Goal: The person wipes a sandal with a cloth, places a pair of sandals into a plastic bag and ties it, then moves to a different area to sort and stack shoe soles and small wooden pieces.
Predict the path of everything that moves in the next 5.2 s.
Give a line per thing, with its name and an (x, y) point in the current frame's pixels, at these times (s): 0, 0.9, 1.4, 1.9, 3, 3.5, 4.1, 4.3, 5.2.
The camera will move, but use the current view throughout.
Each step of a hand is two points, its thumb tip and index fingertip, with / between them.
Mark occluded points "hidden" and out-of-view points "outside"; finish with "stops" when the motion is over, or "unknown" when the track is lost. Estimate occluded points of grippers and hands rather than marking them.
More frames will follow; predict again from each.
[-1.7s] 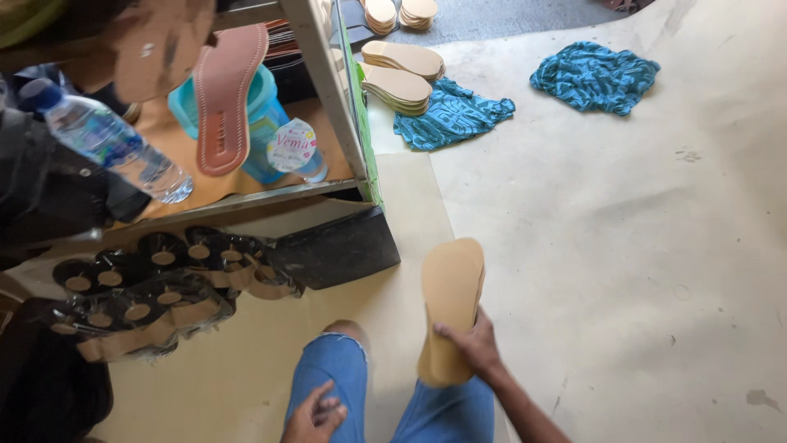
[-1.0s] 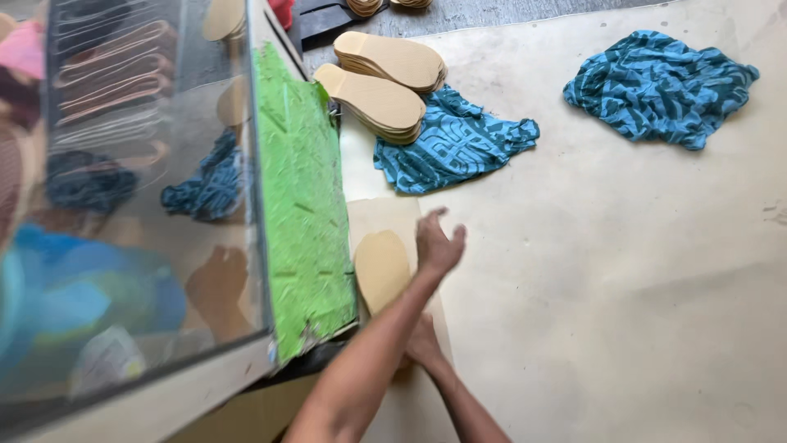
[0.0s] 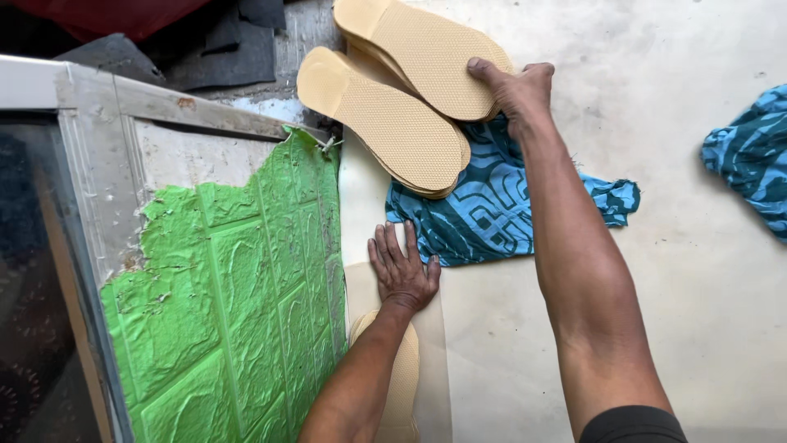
thick stack of tan textured shoe soles: (424, 55) (562, 235) (548, 265) (544, 260) outside outside (426, 387) (436, 368) (452, 352)
thick stack of tan textured shoe soles: (387, 123) (387, 123) (387, 123) (393, 124) outside outside outside outside outside
left hand: (436, 256)/(407, 223) (437, 260)/(409, 225) (370, 160)/(363, 156) (414, 108)/(387, 121) outside outside outside outside outside
right hand: (466, 59)/(519, 67) (553, 303)/(588, 297) (540, 323)/(562, 323) (537, 323)/(560, 320) outside outside outside/(422, 440) outside/(431, 439) outside

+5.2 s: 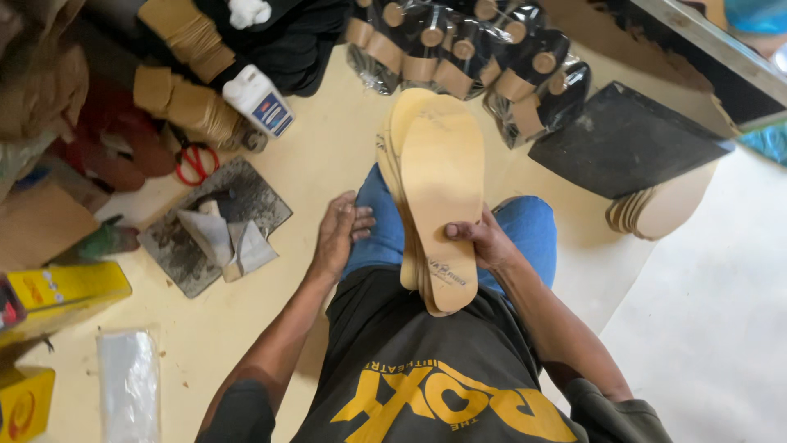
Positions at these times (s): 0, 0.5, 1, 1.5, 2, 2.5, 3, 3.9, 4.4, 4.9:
thick stack of tan textured shoe soles: (433, 197) (410, 198) (395, 200) (398, 199) (358, 247) (324, 303) (283, 337) (341, 270) (312, 287) (316, 282)
left hand: (351, 207)/(348, 192) (304, 254)/(310, 248) (197, 360)/(189, 358) (179, 356)/(157, 347) (202, 354)/(170, 349) (192, 356)/(167, 350) (207, 354)/(172, 347) (182, 333)/(182, 324) (301, 296)/(304, 263) (322, 300)/(300, 252)
right hand: (437, 225)/(435, 207) (393, 244)/(405, 206) (382, 219)/(384, 209) (402, 227)/(415, 224) (341, 254)/(376, 245) (306, 302)/(322, 283) (247, 312)/(260, 293) (329, 282)/(354, 269) (305, 297)/(336, 276) (328, 281)/(339, 273)

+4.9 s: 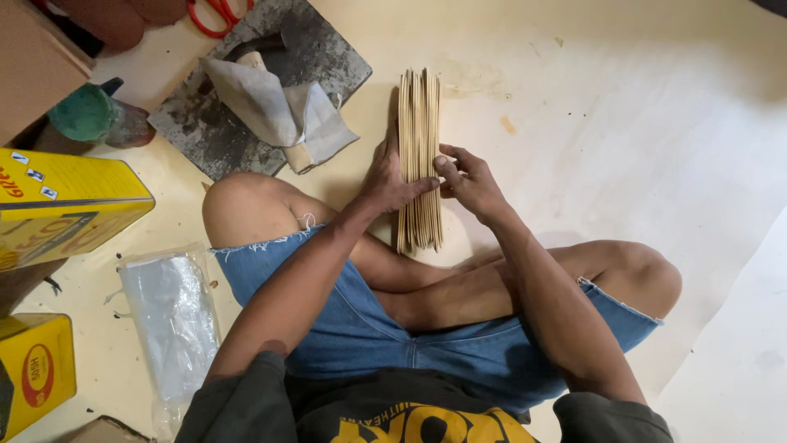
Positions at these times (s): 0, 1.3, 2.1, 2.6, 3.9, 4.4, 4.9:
left hand: (445, 176)/(397, 114) (428, 177)/(402, 122) (433, 181)/(406, 122) (427, 186)/(401, 117) (429, 187)/(402, 120) (425, 192)/(405, 122) (425, 193)/(402, 124)
right hand: (441, 154)/(443, 150) (436, 162)/(439, 140) (440, 163)/(458, 123) (428, 171)/(429, 149) (428, 178)/(433, 155) (441, 178)/(437, 131) (434, 177)/(440, 131)

